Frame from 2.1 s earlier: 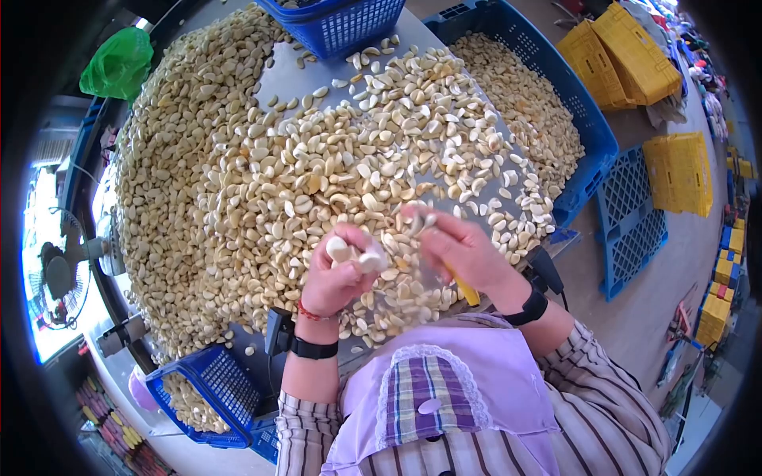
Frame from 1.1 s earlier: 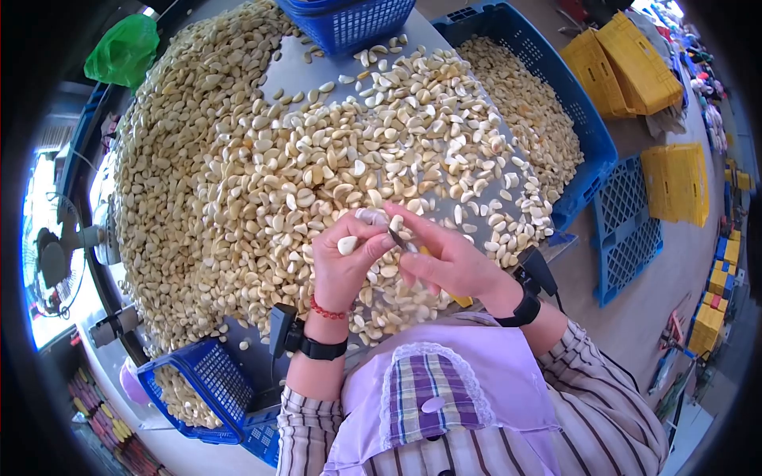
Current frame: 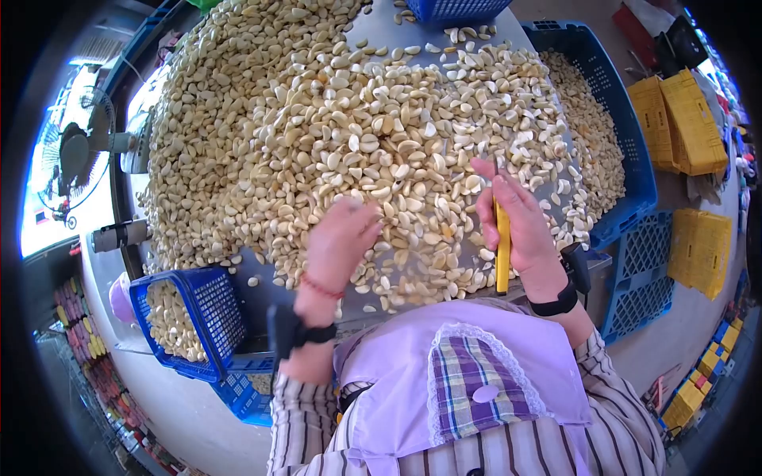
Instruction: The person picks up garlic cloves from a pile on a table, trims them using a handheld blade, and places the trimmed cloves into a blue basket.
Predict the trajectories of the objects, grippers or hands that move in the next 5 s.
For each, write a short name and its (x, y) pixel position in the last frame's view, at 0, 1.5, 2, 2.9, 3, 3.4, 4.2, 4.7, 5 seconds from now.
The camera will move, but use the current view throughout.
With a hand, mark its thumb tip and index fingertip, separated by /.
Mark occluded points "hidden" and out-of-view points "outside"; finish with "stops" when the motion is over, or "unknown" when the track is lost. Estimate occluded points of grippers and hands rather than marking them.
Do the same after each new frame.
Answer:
yellow-handled knife: (502, 232) (493, 247) (473, 247) (461, 234) (452, 239) (477, 248) (459, 254) (480, 248) (464, 233)
handful of garlic cloves: hidden hidden (410, 222) (390, 181) (410, 203) (405, 209) (395, 222) (340, 141) (349, 193)
left hand: (373, 223)/(369, 205) (409, 179)/(405, 172) (430, 226)/(426, 210) (379, 180)/(386, 177) (394, 202)/(395, 204) (383, 160)/(392, 160) (414, 224)/(412, 211) (356, 134)/(344, 127) (388, 184)/(388, 164)
right hand: (500, 179)/(478, 166) (485, 203)/(469, 187) (452, 241)/(444, 196) (438, 232)/(442, 176) (428, 246)/(428, 188) (459, 212)/(447, 181) (441, 242)/(430, 196) (468, 209)/(457, 175) (444, 236)/(446, 183)

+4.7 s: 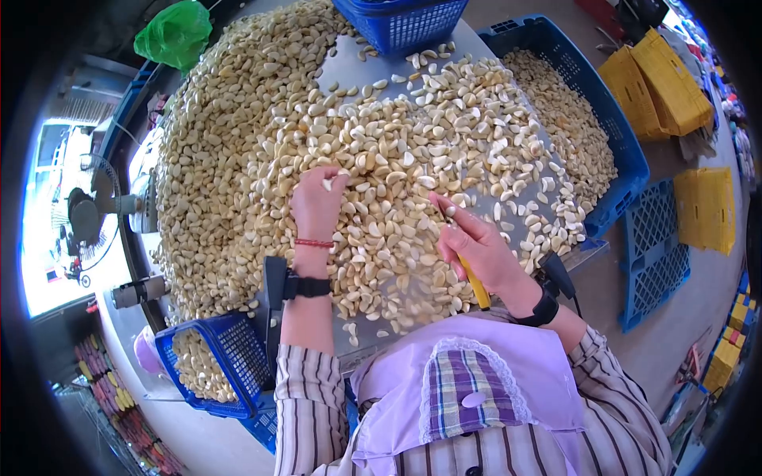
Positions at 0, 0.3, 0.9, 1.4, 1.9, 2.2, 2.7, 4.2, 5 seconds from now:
yellow-handled knife: (466, 262) (447, 251) (440, 268) (470, 258) (444, 262) (441, 267) (473, 256) (398, 240) (421, 241)
handful of garlic cloves: (327, 184) (340, 232) (368, 262) (360, 211) (376, 257) (380, 269) (230, 322) hidden hidden
left hand: (340, 176)/(329, 171) (372, 218)/(371, 200) (394, 258)/(392, 261) (366, 203)/(359, 199) (401, 247)/(391, 239) (400, 262)/(390, 251) (228, 329)/(213, 320) (362, 234)/(358, 232) (348, 210)/(346, 204)
right hand: (446, 228)/(434, 199) (427, 257)/(424, 208) (417, 287)/(401, 235) (447, 218)/(444, 212) (422, 273)/(422, 213) (418, 279)/(411, 222) (455, 225)/(438, 197) (371, 245)/(365, 207) (396, 235)/(393, 200)

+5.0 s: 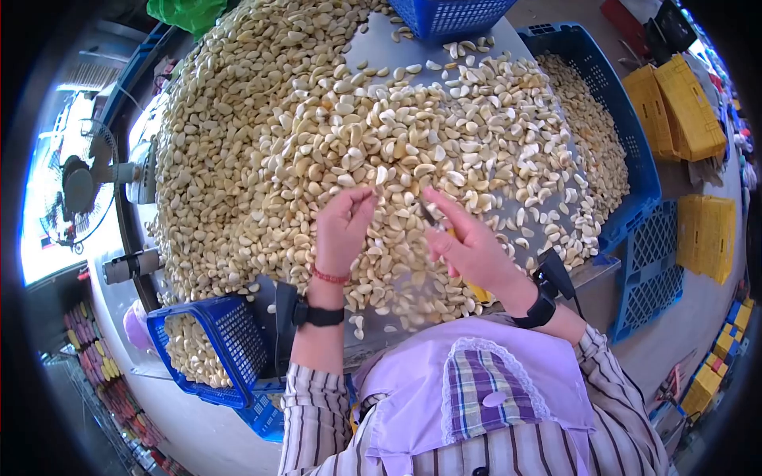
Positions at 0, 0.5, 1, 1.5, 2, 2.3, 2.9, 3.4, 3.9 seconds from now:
yellow-handled knife: (454, 244) (459, 259) (475, 246) (476, 245) (467, 244) (488, 240) (489, 238) (463, 265) (467, 260)
handful of garlic cloves: hidden (340, 206) (350, 151) (370, 151) (384, 223) (370, 97) (379, 137) (425, 248) hidden
left hand: (375, 201)/(372, 193) (318, 199)/(344, 197) (356, 155)/(358, 154) (375, 151)/(369, 142) (384, 220)/(390, 224) (372, 97)/(372, 86) (385, 135)/(385, 137) (414, 245)/(408, 248) (297, 157)/(296, 151)
right hand: (430, 236)/(427, 196) (436, 225)/(422, 197) (459, 209)/(445, 186) (459, 208)/(444, 183) (447, 230)/(433, 196) (473, 202)/(457, 175) (475, 205)/(465, 174) (437, 249)/(417, 212) (447, 223)/(434, 196)

